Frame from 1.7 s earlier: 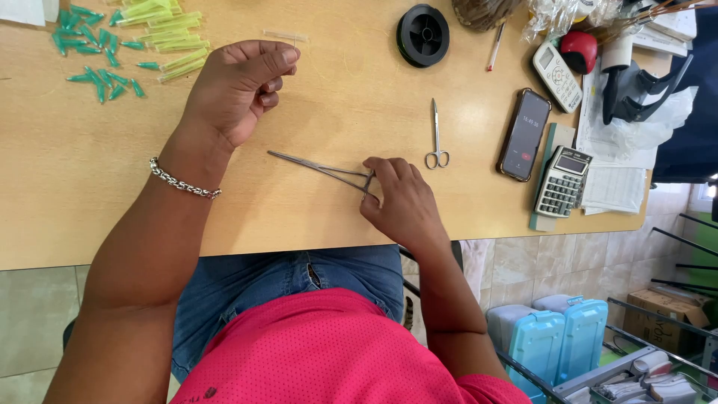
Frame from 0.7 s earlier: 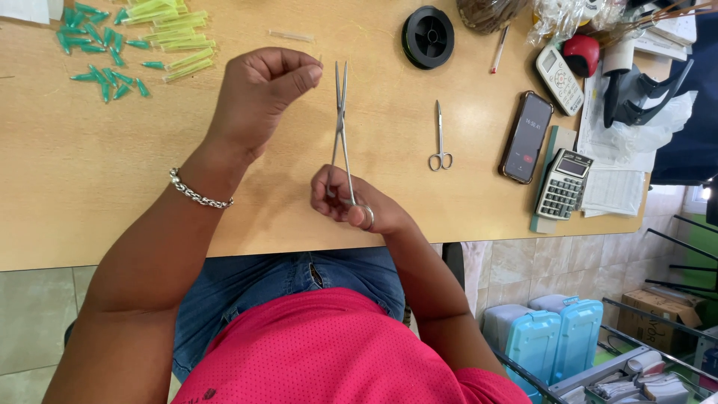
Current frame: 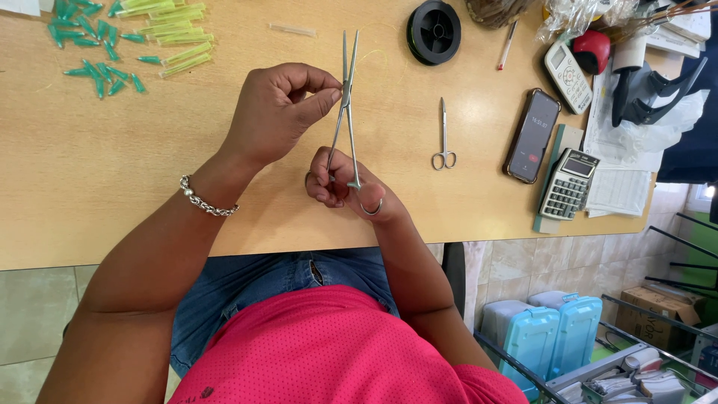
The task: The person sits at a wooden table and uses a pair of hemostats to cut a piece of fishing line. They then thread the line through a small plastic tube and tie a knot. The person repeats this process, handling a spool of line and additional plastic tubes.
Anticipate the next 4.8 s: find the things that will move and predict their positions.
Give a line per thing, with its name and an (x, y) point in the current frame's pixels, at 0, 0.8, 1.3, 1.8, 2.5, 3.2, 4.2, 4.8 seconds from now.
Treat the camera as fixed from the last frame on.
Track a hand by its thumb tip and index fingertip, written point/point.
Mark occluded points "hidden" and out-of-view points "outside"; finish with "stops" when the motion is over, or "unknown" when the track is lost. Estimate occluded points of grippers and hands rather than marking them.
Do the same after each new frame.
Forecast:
steel hemostats: (346, 117) (345, 114) (347, 115) (340, 130) (343, 113) stops
yellow fishing line: (368, 56) (363, 51) (364, 53) (324, 55) (367, 73) (388, 92) (389, 103) (387, 104)
left hand: (337, 94)/(339, 94) (331, 91)/(335, 88) (334, 97)/(335, 91) (323, 72)/(323, 66) (329, 90)/(332, 89) (329, 93)/(332, 91) (328, 94)/(335, 87) (328, 93)/(334, 85)
right hand: (380, 190)/(326, 182) (370, 187)/(343, 193) (363, 185)/(347, 196) (366, 205)/(327, 199) (385, 182)/(333, 189) (388, 175)/(343, 192) (389, 177)/(351, 193) (385, 174)/(352, 193)

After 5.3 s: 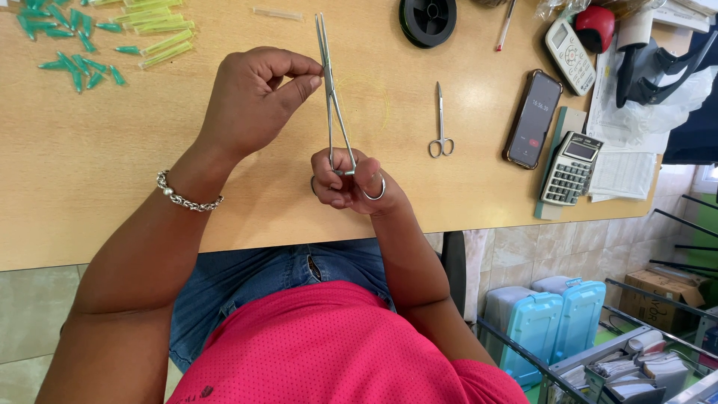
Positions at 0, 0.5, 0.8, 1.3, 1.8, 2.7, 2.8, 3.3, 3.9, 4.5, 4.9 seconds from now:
steel hemostats: (333, 103) (332, 103) (333, 102) (333, 173) (311, 157) stops
yellow fishing line: (379, 92) (364, 87) (355, 84) (338, 78) (335, 85) (317, 78) (318, 77) (309, 92) (326, 74) stops
left hand: (317, 80)/(321, 72) (316, 78)/(320, 72) (317, 78)/(323, 72) (282, 44)/(289, 17) (289, 44)/(287, 30) (314, 87)/(313, 86) (314, 89)/(311, 88) (311, 90)/(317, 89) (318, 91)/(319, 78) (318, 96)/(323, 74) (314, 81)/(324, 66)
right hand: (374, 165)/(339, 184) (372, 165)/(340, 183) (371, 164)/(344, 184) (349, 235)/(366, 206) (360, 186)/(351, 152) (335, 63)/(324, 69) (342, 63)/(325, 70) (332, 63)/(323, 68) (335, 64)/(327, 65) (332, 68)/(324, 71) (331, 75)/(324, 74)

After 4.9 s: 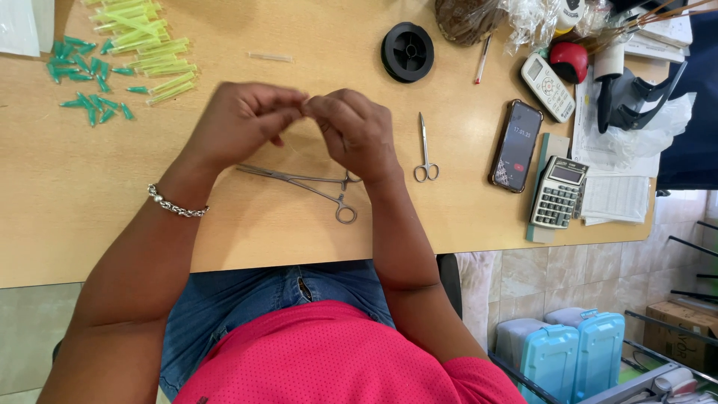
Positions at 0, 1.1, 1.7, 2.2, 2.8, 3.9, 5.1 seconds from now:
yellow fishing line: (305, 103) (312, 123) (306, 117) (288, 82) (300, 86) (292, 97) (298, 128)
left hand: (299, 113)/(308, 99) (307, 148)/(317, 129) (304, 134)/(313, 121) (293, 99)/(296, 81) (296, 99)/(303, 96) (305, 115)/(274, 87) (297, 133)/(287, 96)
right hand: (313, 107)/(307, 106) (324, 97)/(320, 94) (323, 99)/(317, 102) (316, 97)/(310, 108) (311, 101)/(307, 113) (325, 95)/(321, 87) (303, 128)/(303, 129)

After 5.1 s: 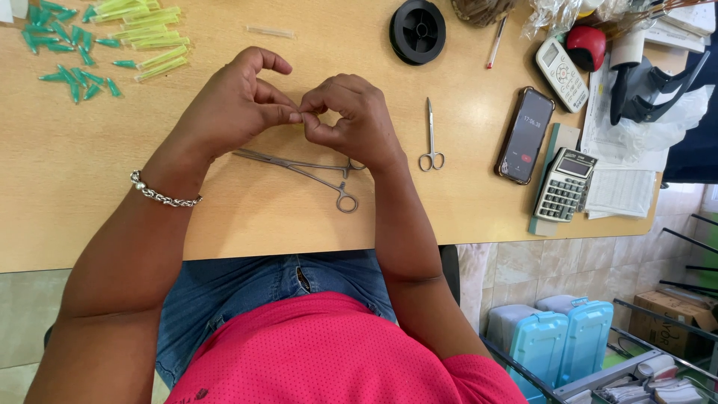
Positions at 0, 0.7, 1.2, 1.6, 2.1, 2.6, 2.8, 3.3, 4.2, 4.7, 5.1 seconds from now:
yellow fishing line: (300, 111) (313, 93) (308, 82) (314, 81) (310, 82) (313, 105) (312, 98) (300, 102) (297, 104) (294, 87) (304, 97)
left hand: (299, 116)/(288, 75) (308, 98)/(308, 92) (298, 80)/(299, 82) (299, 81)/(300, 80) (295, 90)/(297, 92) (297, 98)/(304, 99) (299, 95)/(303, 96) (286, 104)/(293, 104) (287, 98)/(292, 100) (292, 90)/(289, 93) (292, 104)/(289, 108)
right hand: (305, 111)/(306, 113) (324, 96)/(324, 99) (307, 96)/(312, 77) (312, 93)/(315, 91) (290, 123)/(305, 48) (297, 121)/(292, 51) (296, 111)/(292, 60) (307, 115)/(282, 75) (297, 118)/(299, 99) (293, 107)/(297, 100) (299, 111)/(309, 90)

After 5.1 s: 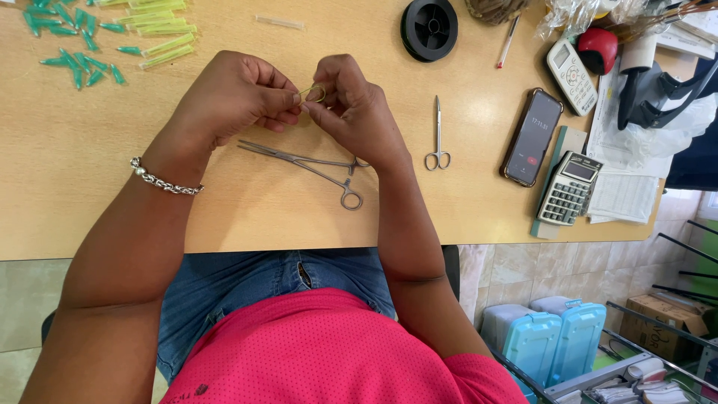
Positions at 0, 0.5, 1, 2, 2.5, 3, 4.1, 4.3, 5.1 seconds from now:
yellow fishing line: (314, 93) (310, 106) (302, 103) (299, 93) (309, 82) (336, 63) (322, 75) (321, 73) (329, 74)
clear plastic tube: (279, 21) (279, 21) (279, 21) (279, 21) (281, 25) (314, 57) (300, 73) stops
left hand: (302, 99)/(298, 103) (295, 107)/(299, 108) (301, 101)/(296, 106) (296, 96)/(293, 98) (284, 49)/(281, 45) (313, 57)/(314, 56) (315, 75)/(321, 69) (313, 75)/(317, 67) (310, 78)/(324, 66)
right hand: (308, 107)/(320, 86) (295, 123)/(291, 85) (301, 112)/(294, 89) (303, 98)/(300, 88) (323, 85)/(319, 85) (350, 66)/(346, 72) (335, 75)/(334, 80) (333, 75)/(331, 75) (311, 107)/(335, 40)

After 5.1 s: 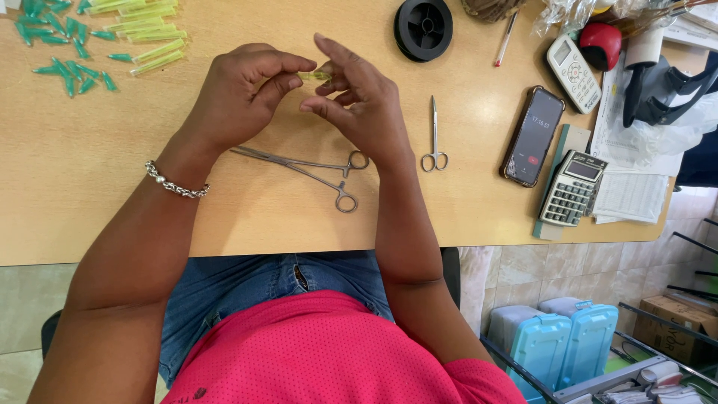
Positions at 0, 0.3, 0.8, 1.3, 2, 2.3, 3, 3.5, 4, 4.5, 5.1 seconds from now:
yellow fishing line: (317, 75) (313, 78) (310, 93) (313, 91) (310, 90) (307, 89) (307, 86) (307, 85) (312, 80) (306, 79) hidden
clear plastic tube: (287, 75) (286, 78) hidden hidden hidden hidden (298, 88) (298, 87) (303, 85) (300, 85) hidden
left hand: (298, 79)/(312, 67) (297, 78)/(309, 73) (305, 90)/(296, 102) (304, 89)/(302, 96) (305, 88)/(302, 95) (305, 89)/(302, 95) (302, 75)/(307, 95) (298, 82)/(315, 72) (304, 93)/(310, 88) (302, 91)/(308, 87) outside
right hand: (300, 108)/(321, 40) (317, 84)/(315, 65) (301, 105)/(302, 72) (309, 100)/(311, 80) (309, 96)/(313, 84) (307, 95)/(307, 86) (313, 93)/(314, 81) (309, 89)/(312, 80) (314, 82)/(322, 76) (311, 82)/(315, 75) (321, 73)/(315, 66)

